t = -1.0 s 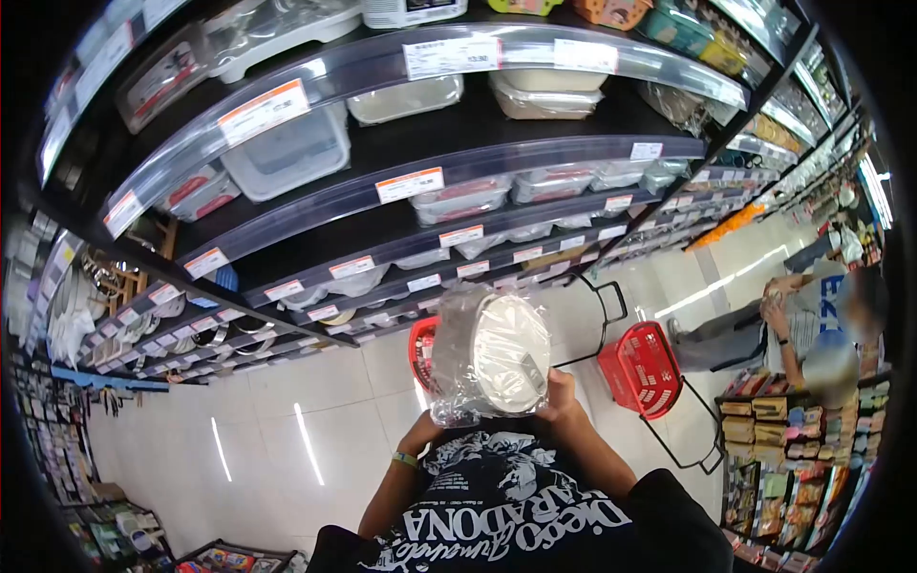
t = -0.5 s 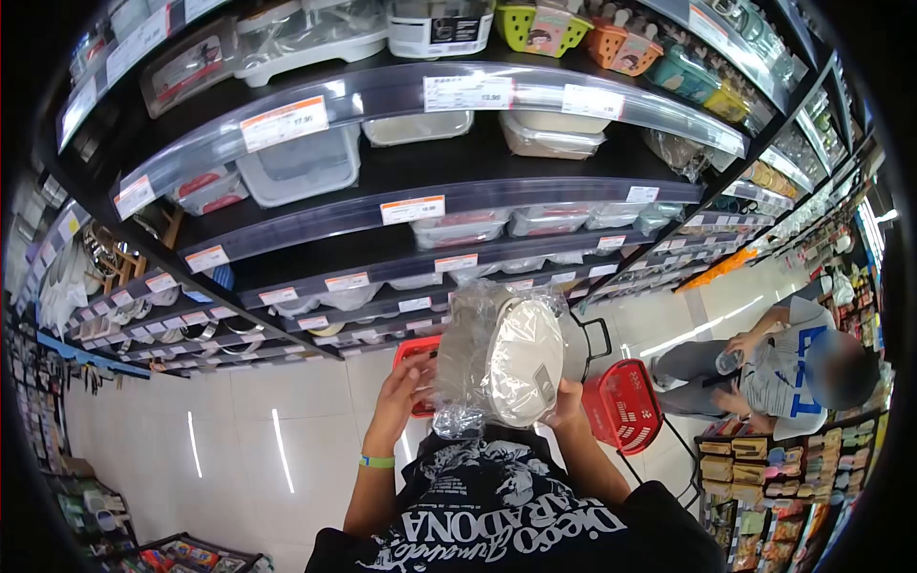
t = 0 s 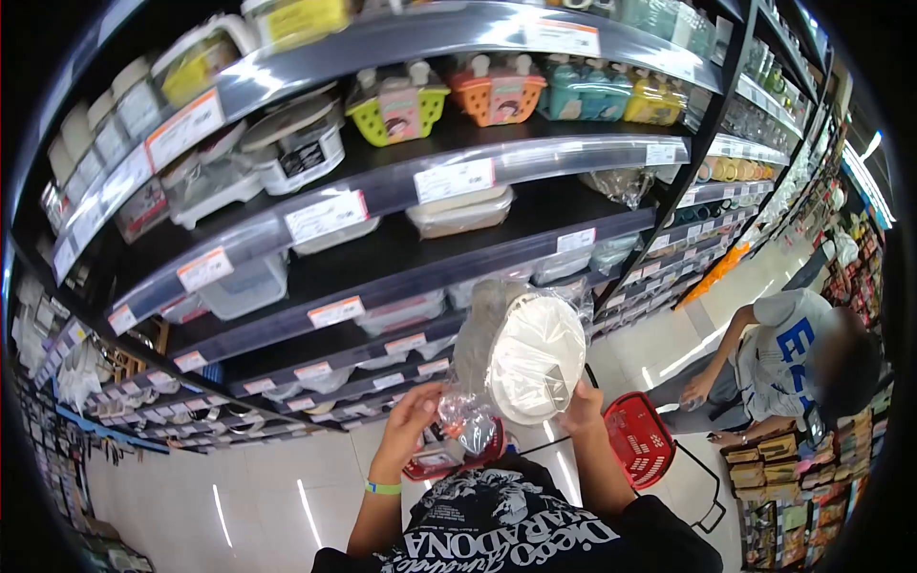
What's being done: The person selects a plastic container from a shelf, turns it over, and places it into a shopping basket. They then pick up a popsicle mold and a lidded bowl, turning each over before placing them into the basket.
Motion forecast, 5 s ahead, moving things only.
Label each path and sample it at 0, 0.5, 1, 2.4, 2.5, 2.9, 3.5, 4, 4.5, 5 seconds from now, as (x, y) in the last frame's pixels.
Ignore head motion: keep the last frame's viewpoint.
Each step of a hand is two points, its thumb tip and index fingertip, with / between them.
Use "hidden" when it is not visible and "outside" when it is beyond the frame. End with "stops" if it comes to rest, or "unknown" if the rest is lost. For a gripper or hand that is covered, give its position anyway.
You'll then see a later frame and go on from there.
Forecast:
round beige lidded bowl in plastic wrap: (521, 354) (592, 252) (585, 202) (560, 195) stops
left hand: (431, 403)/(438, 384) (556, 315)/(533, 270) (573, 254)/(542, 211) (547, 330)/(545, 294) (523, 369)/(518, 340) (442, 535)/(438, 533) (430, 510)/(432, 508) (418, 532)/(423, 524) (421, 536)/(426, 530) (432, 523)/(435, 516)
right hand: (579, 388)/(546, 356) (636, 283)/(614, 263) (608, 242)/(619, 213) (557, 248)/(556, 222) (545, 248)/(549, 213) (543, 264)/(554, 230) (525, 470)/(523, 466) (497, 487)/(502, 486) (494, 481)/(497, 477) (509, 472)/(511, 469)

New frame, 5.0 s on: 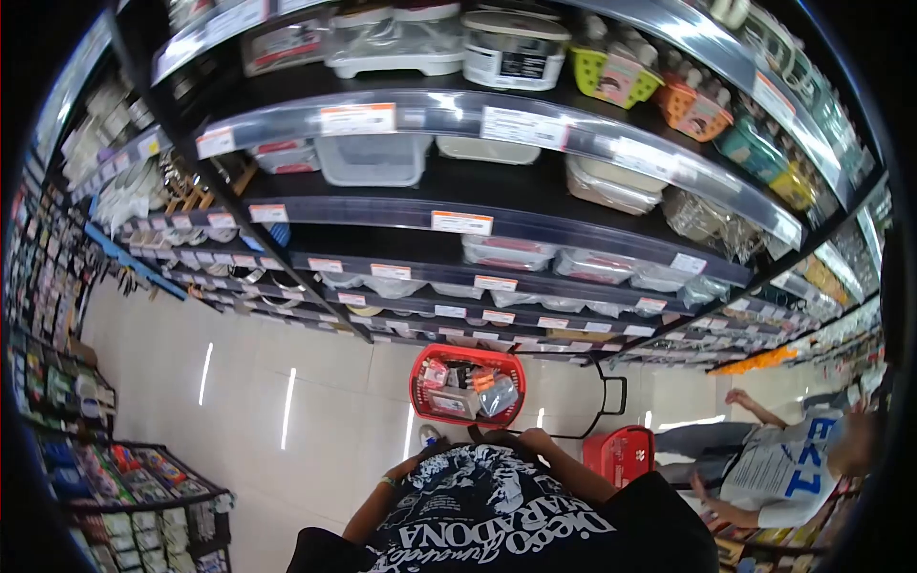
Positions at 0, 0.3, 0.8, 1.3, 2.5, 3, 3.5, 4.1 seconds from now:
clear rectangular lidded container: (451, 403) (451, 403) (451, 403) (451, 403) (451, 403) (451, 403) (467, 419) hidden
left hand: (427, 464)/(431, 459) (437, 462)/(441, 458) (478, 448)/(478, 444) (481, 457)/(472, 448) (483, 442)/(472, 434) (474, 417)/(462, 411) (469, 423)/(462, 420) (489, 426)/(486, 423)
right hand: (519, 446)/(521, 444) (526, 446)/(526, 443) (552, 451)/(550, 446) (566, 453)/(564, 449) (526, 431)/(524, 434) (488, 406)/(490, 406) (471, 403)/(477, 400) (469, 400)/(475, 388)

